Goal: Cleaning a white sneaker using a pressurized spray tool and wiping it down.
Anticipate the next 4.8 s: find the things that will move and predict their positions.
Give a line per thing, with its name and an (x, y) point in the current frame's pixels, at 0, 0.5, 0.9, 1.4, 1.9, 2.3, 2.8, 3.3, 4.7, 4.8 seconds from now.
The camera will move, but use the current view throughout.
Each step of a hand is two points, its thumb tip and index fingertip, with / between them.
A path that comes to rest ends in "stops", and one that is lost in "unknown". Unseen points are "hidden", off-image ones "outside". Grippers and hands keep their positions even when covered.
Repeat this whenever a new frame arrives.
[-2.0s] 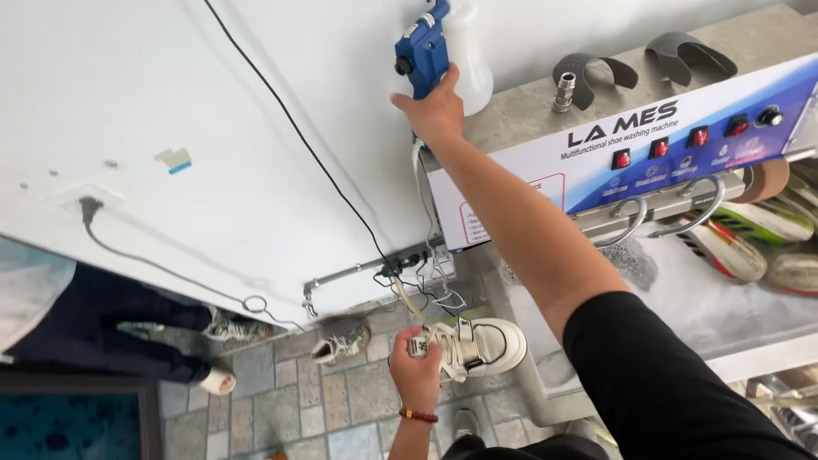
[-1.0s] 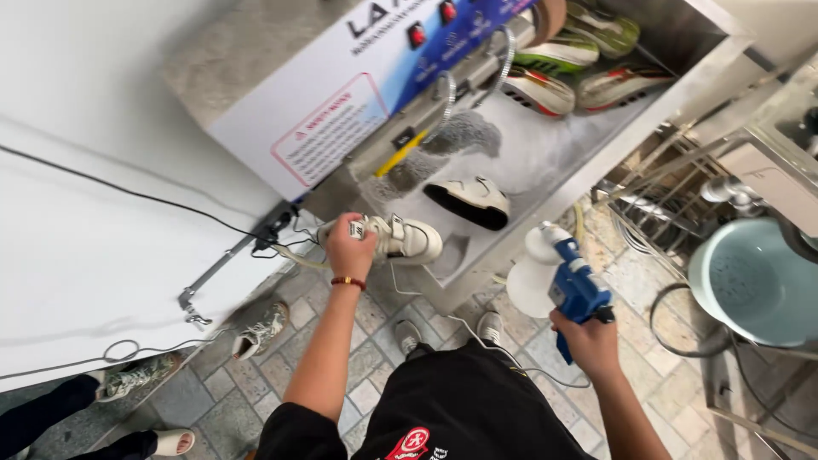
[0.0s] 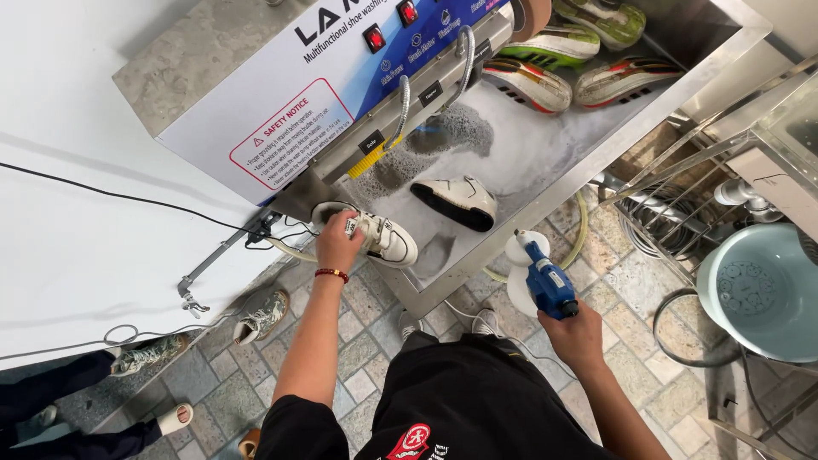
blue spray gun with white bottle: (544, 280) (540, 291) (545, 302) (540, 310) (513, 324) (496, 330) (471, 335) (470, 327) (455, 305) (454, 306)
left hand: (357, 228)/(353, 215) (359, 225)/(351, 203) (359, 230)/(355, 211) (353, 234)/(343, 211) (363, 233)/(356, 210) (383, 244)/(360, 209) (381, 219)/(356, 215) stops
right hand: (540, 313)/(552, 299) (530, 328)/(543, 328) (530, 333)/(538, 328) (530, 339)/(540, 332) (519, 355)/(528, 335) (510, 367)/(513, 338) (483, 368)/(490, 334) (482, 357)/(487, 324) (470, 335)/(477, 301) (473, 336)/(477, 303)

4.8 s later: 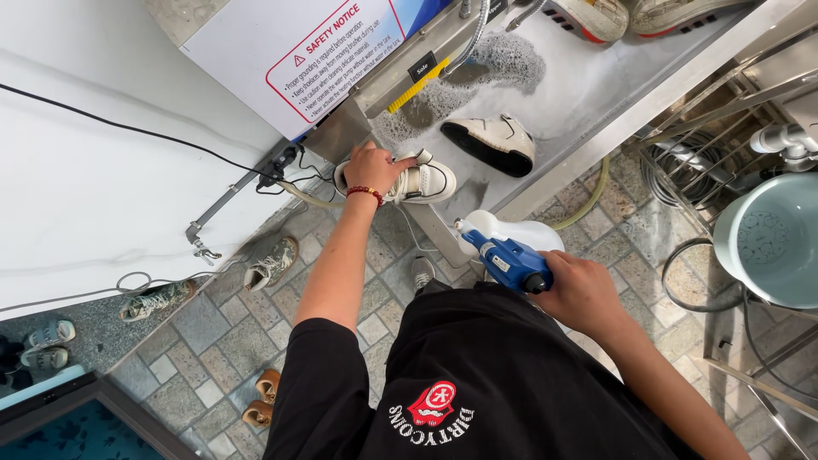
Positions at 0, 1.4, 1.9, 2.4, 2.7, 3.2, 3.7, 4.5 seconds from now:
white sneaker with black trim: (404, 180) (397, 176) (413, 186) (422, 148) stops
blue spray gun with white bottle: (510, 261) (516, 257) (520, 250) (522, 234) (523, 236) (518, 238) (505, 232) (511, 240)
left hand: (416, 163)/(389, 168) (396, 154)/(378, 161) (411, 158)/(395, 171) (402, 129)/(393, 128) (393, 133)/(387, 133) (397, 135)/(393, 135) (404, 138)/(399, 136) (407, 140)/(403, 140)
right hand: (531, 292)/(535, 257) (539, 291)/(539, 263) (540, 288)/(541, 255) (535, 274)/(543, 248) (537, 276)/(543, 249) (536, 275)/(541, 241) (524, 268)/(529, 233) (519, 276)/(538, 238)

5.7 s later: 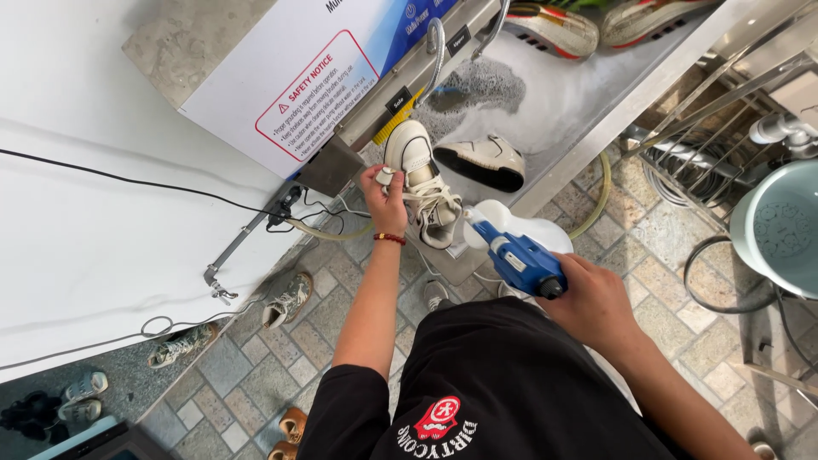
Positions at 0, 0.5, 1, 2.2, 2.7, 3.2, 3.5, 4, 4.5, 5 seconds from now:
white sneaker with black trim: (423, 183) (421, 189) (422, 190) (421, 193) (427, 197) (424, 196) (406, 195) (413, 196) stops
blue spray gun with white bottle: (520, 258) (543, 271) (533, 265) (532, 260) (530, 255) (527, 248) (551, 253) (530, 272) (526, 272) (506, 264)
left hand: (400, 175)/(397, 173) (398, 187)/(393, 182) (403, 191)/(398, 186) (406, 198)/(400, 191) (417, 203)/(408, 198) (412, 203)/(404, 198) (377, 192)/(366, 174) (388, 191)/(371, 174) (395, 190)/(379, 172) (397, 192)/(379, 174)
right hand: (540, 293)/(542, 255) (560, 309)/(563, 273) (552, 300)/(554, 265) (556, 297)/(556, 263) (553, 286)/(552, 258) (552, 285)/(552, 254) (566, 296)/(568, 260) (558, 301)/(556, 264) (553, 306)/(550, 265) (538, 296)/(534, 259)

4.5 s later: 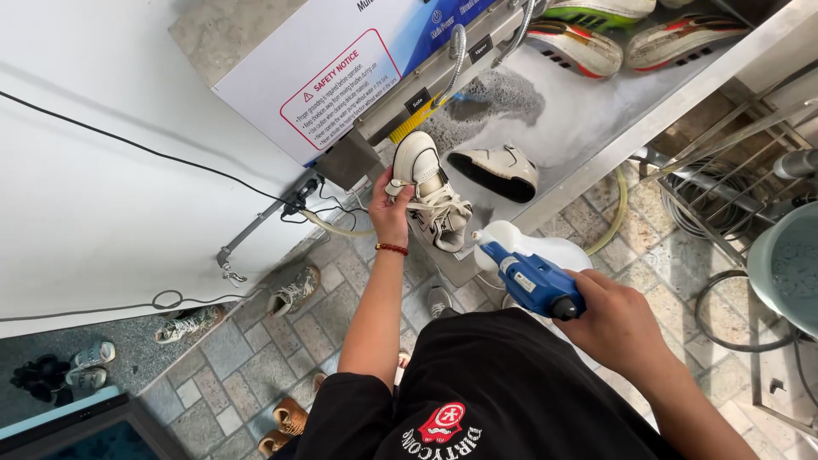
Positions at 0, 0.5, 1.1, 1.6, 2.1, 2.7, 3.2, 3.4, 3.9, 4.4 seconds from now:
white sneaker with black trim: (429, 192) (432, 193) (430, 194) (432, 197) (431, 198) (435, 202) (403, 204) (411, 199) (427, 200) (428, 203)
blue spray gun with white bottle: (534, 280) (515, 270) (523, 261) (525, 267) (531, 260) (543, 244) (573, 235) (562, 238) (540, 236) (528, 244)
left hand: (410, 187)/(395, 168) (411, 190)/(395, 170) (406, 190)/(392, 170) (407, 191)/(393, 171) (409, 195)/(392, 174) (412, 199)/(393, 180) (366, 202)/(361, 191) (376, 198)/(368, 187) (409, 199)/(399, 192) (412, 201)/(404, 194)
right hand: (559, 317)/(560, 276) (544, 306)/(543, 268) (547, 293)/(552, 259) (550, 303)/(552, 266) (557, 295)/(556, 259) (571, 279)/(564, 244) (585, 267)/(581, 236) (586, 267)/(584, 242) (568, 269)/(563, 240) (558, 276)/(550, 243)

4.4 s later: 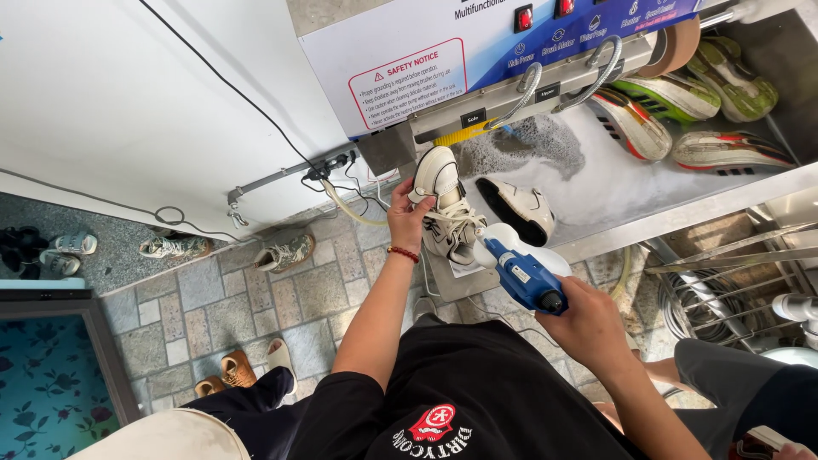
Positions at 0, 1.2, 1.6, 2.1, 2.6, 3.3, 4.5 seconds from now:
white sneaker with black trim: (446, 206) (450, 209) (451, 206) (436, 216) (435, 218) (458, 219) (449, 233)
blue spray gun with white bottle: (524, 275) (536, 274) (549, 274) (567, 306) (561, 313) (557, 310) (557, 306)
left hand: (432, 198)/(427, 189) (438, 204)/(433, 192) (440, 201)/(434, 190) (407, 209)/(396, 171) (429, 222)/(417, 176) (447, 215)/(449, 207) (431, 259)/(442, 219)
right hand: (540, 315)/(544, 281) (550, 315)/(559, 288) (555, 314)/(565, 292) (561, 337)/(573, 312) (559, 347)/(567, 319) (554, 347)/(565, 320) (575, 345)/(577, 314)

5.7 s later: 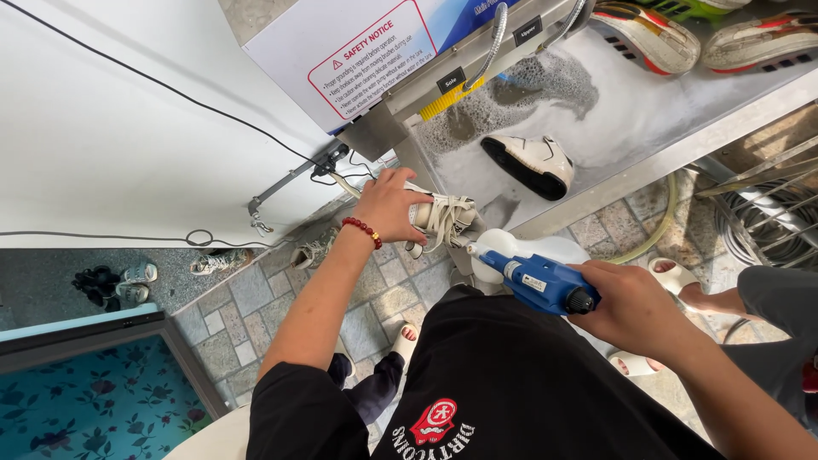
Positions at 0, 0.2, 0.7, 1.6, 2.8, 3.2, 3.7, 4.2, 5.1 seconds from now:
white sneaker with black trim: (435, 215) (434, 216) (428, 223) (430, 226) (432, 227) (427, 231) (427, 216) (441, 182) (667, 72)
blue spray gun with white bottle: (542, 280) (542, 277) (539, 272) (522, 264) (517, 277) (515, 281) (529, 276) (591, 273) (784, 185)
left hand: (423, 246)/(428, 205) (421, 245)/(428, 206) (420, 248)/(425, 210) (419, 249)/(423, 212) (414, 231)/(426, 213) (412, 216)/(415, 205) (408, 188)/(403, 185) (421, 179)/(413, 176) (629, 25)/(623, 30)
right hand: (568, 311)/(556, 272) (562, 314)/(556, 272) (564, 304)/(562, 273) (550, 296)/(543, 266) (543, 316)/(536, 281) (535, 317)/(538, 290) (540, 316)/(546, 287) (585, 310)/(594, 291) (800, 230)/(802, 198)

